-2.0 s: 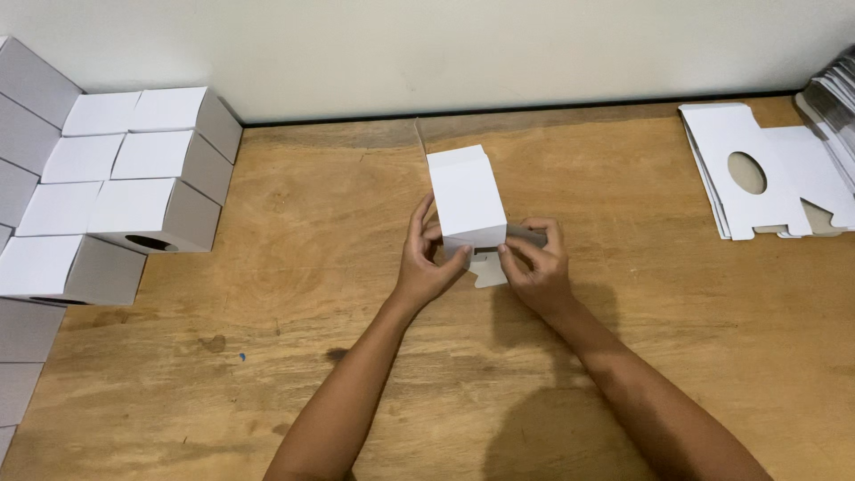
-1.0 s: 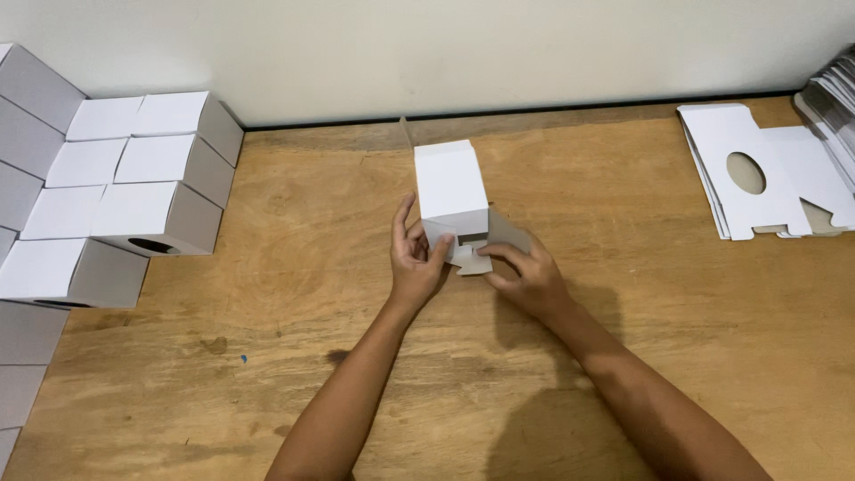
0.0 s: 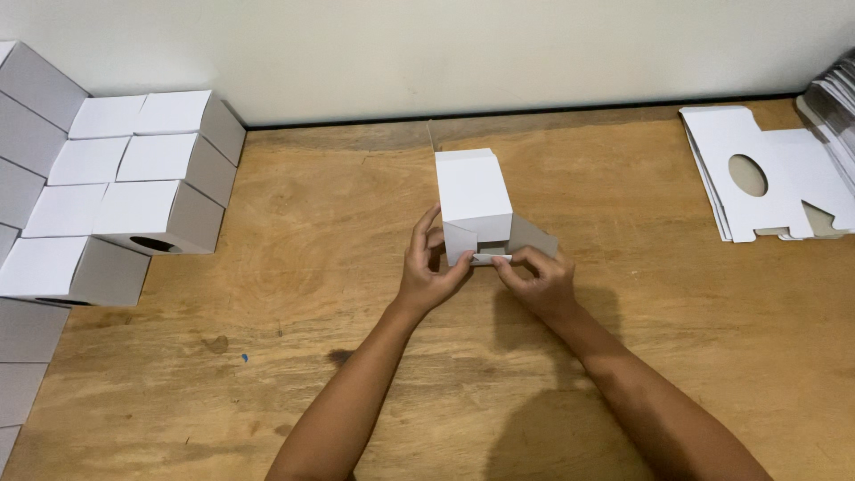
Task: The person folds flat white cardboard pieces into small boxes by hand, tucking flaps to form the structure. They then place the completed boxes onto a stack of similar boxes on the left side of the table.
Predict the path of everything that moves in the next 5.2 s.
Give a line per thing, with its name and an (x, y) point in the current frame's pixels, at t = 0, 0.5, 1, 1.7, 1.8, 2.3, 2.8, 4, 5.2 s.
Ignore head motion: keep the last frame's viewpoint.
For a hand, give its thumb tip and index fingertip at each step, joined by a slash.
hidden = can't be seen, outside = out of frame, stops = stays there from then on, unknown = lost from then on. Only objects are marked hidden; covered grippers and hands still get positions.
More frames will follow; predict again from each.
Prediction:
right hand: (497, 256)/(512, 264) (498, 252)/(513, 266) (499, 251)/(515, 267) (501, 252)/(515, 268) (500, 250)/(514, 266) (509, 250)/(503, 249) (502, 249)/(506, 246) (503, 255)/(528, 238) (488, 268)/(496, 241)

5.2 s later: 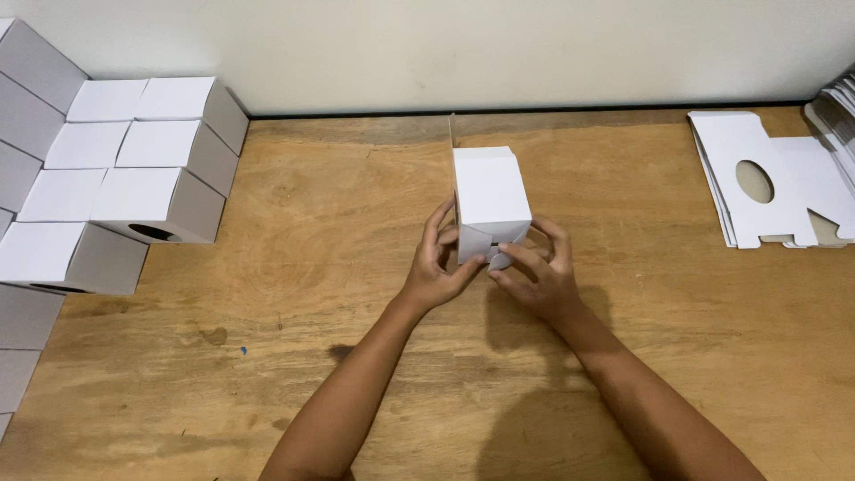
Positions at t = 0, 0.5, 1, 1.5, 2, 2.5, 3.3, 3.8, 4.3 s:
right hand: (494, 267)/(504, 240) (493, 270)/(507, 241) (493, 271)/(504, 254) (492, 272)/(499, 259) (492, 268)/(501, 259) (499, 262)/(513, 252) (499, 259)/(517, 251) (497, 260)/(516, 254) (499, 256)/(501, 247)

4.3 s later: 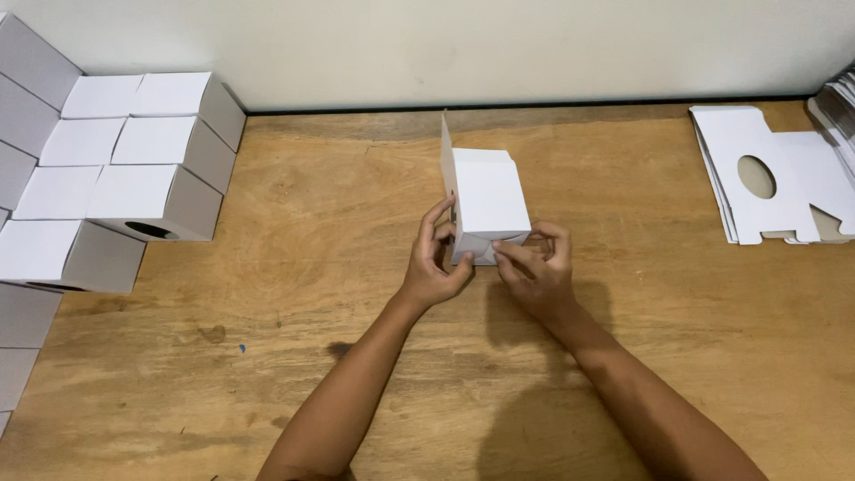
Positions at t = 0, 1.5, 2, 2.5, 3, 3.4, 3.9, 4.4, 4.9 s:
white cardboard box with oval window: (488, 206) (482, 219) (497, 225) (487, 225) (499, 248) stops
left hand: (473, 256)/(452, 197) (468, 271)/(446, 199) (457, 247)/(442, 194) (466, 247)/(442, 189) (469, 277)/(455, 195) (458, 252)/(456, 205) (463, 255)/(480, 219) (462, 253)/(486, 230) (458, 248)/(482, 228)
right hand: (499, 254)/(500, 244) (483, 279)/(528, 198) (491, 263)/(539, 222) (489, 266)/(506, 245) (531, 289)/(557, 208) (569, 271)/(546, 203) (559, 254)/(543, 201) (549, 255)/(526, 222) (548, 252)/(529, 222)

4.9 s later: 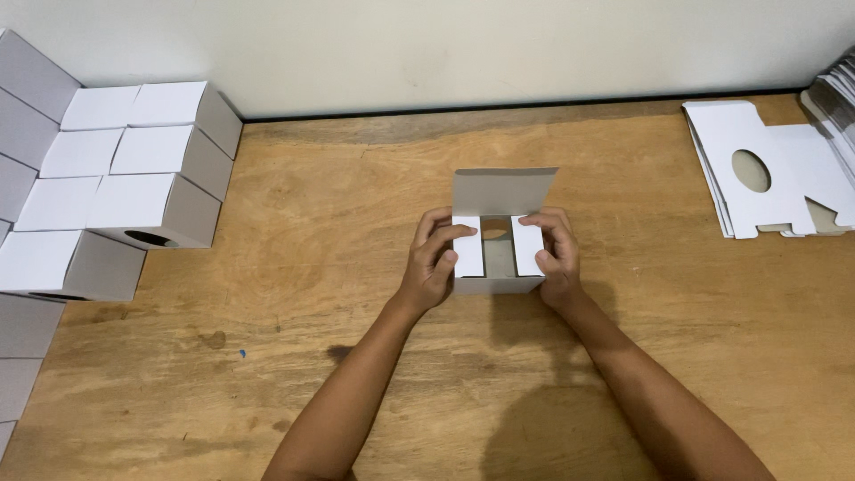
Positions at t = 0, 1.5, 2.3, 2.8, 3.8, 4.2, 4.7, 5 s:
left hand: (451, 249)/(475, 229) (472, 281)/(460, 234) (473, 309)/(466, 258) (464, 309)/(469, 268) (469, 295)/(453, 209) (469, 283)/(431, 212) (472, 283)/(432, 227) (478, 294)/(454, 245)
right hand: (541, 251)/(523, 222) (533, 278)/(532, 233) (541, 293)/(518, 265) (520, 310)/(503, 275) (519, 292)/(534, 209) (523, 280)/(540, 211) (522, 278)/(553, 212) (528, 275)/(543, 219)

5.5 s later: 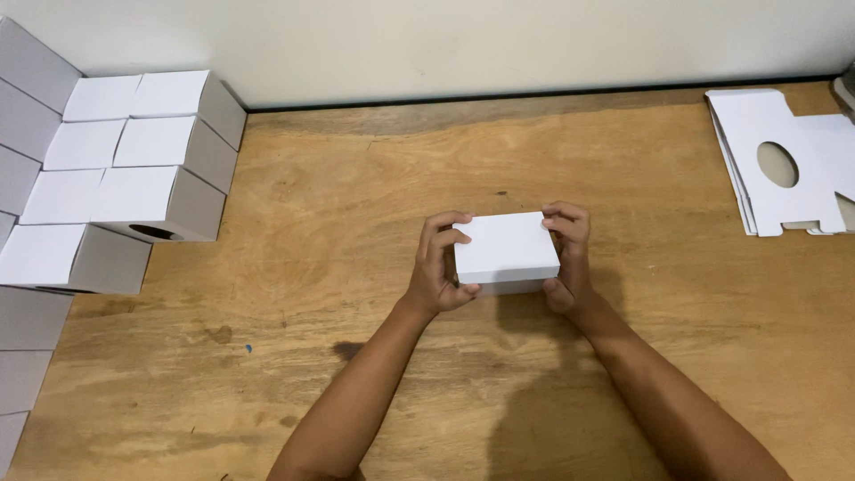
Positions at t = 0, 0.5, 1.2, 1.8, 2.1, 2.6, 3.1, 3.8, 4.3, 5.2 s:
left hand: (481, 295)/(465, 244) (479, 291)/(482, 246) (479, 266)/(491, 240) (473, 269)/(491, 241) (472, 270)/(493, 243) (468, 266)/(494, 243) stops
right hand: (549, 286)/(545, 224) (541, 281)/(529, 242) (545, 259)/(535, 233) (548, 264)/(535, 236) (546, 263)/(535, 238) (547, 262)/(533, 239) (545, 261)/(523, 237) (545, 261)/(521, 239) (545, 261)/(522, 240) (545, 269)/(517, 241)

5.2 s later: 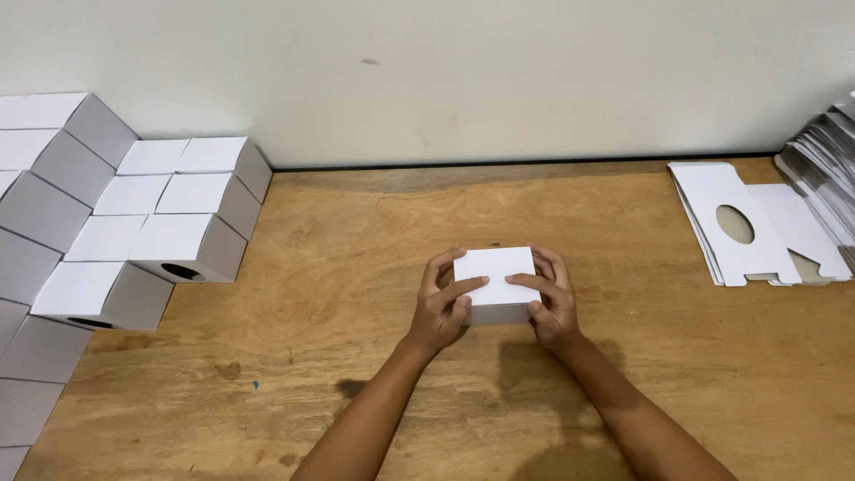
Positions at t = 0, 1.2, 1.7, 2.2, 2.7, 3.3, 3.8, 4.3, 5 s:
white cardboard box with oval window: (497, 285) (499, 260) (484, 263) (485, 288) (494, 297) (499, 291) (452, 311) (308, 319) (163, 305)
left hand: (466, 296)/(486, 279) (473, 278)/(474, 258) (508, 318)/(452, 236) (472, 324)/(439, 243) (460, 303)/(448, 237) (489, 318)/(463, 244) (439, 335)/(404, 271) (301, 344)/(260, 295) (165, 325)/(68, 335)
right hand: (532, 303)/(508, 280) (505, 293)/(536, 244) (511, 296)/(512, 260) (519, 299)/(548, 240) (513, 316)/(518, 247) (512, 319)/(530, 250) (465, 344)/(485, 276) (317, 359)/(333, 280) (165, 353)/(194, 265)

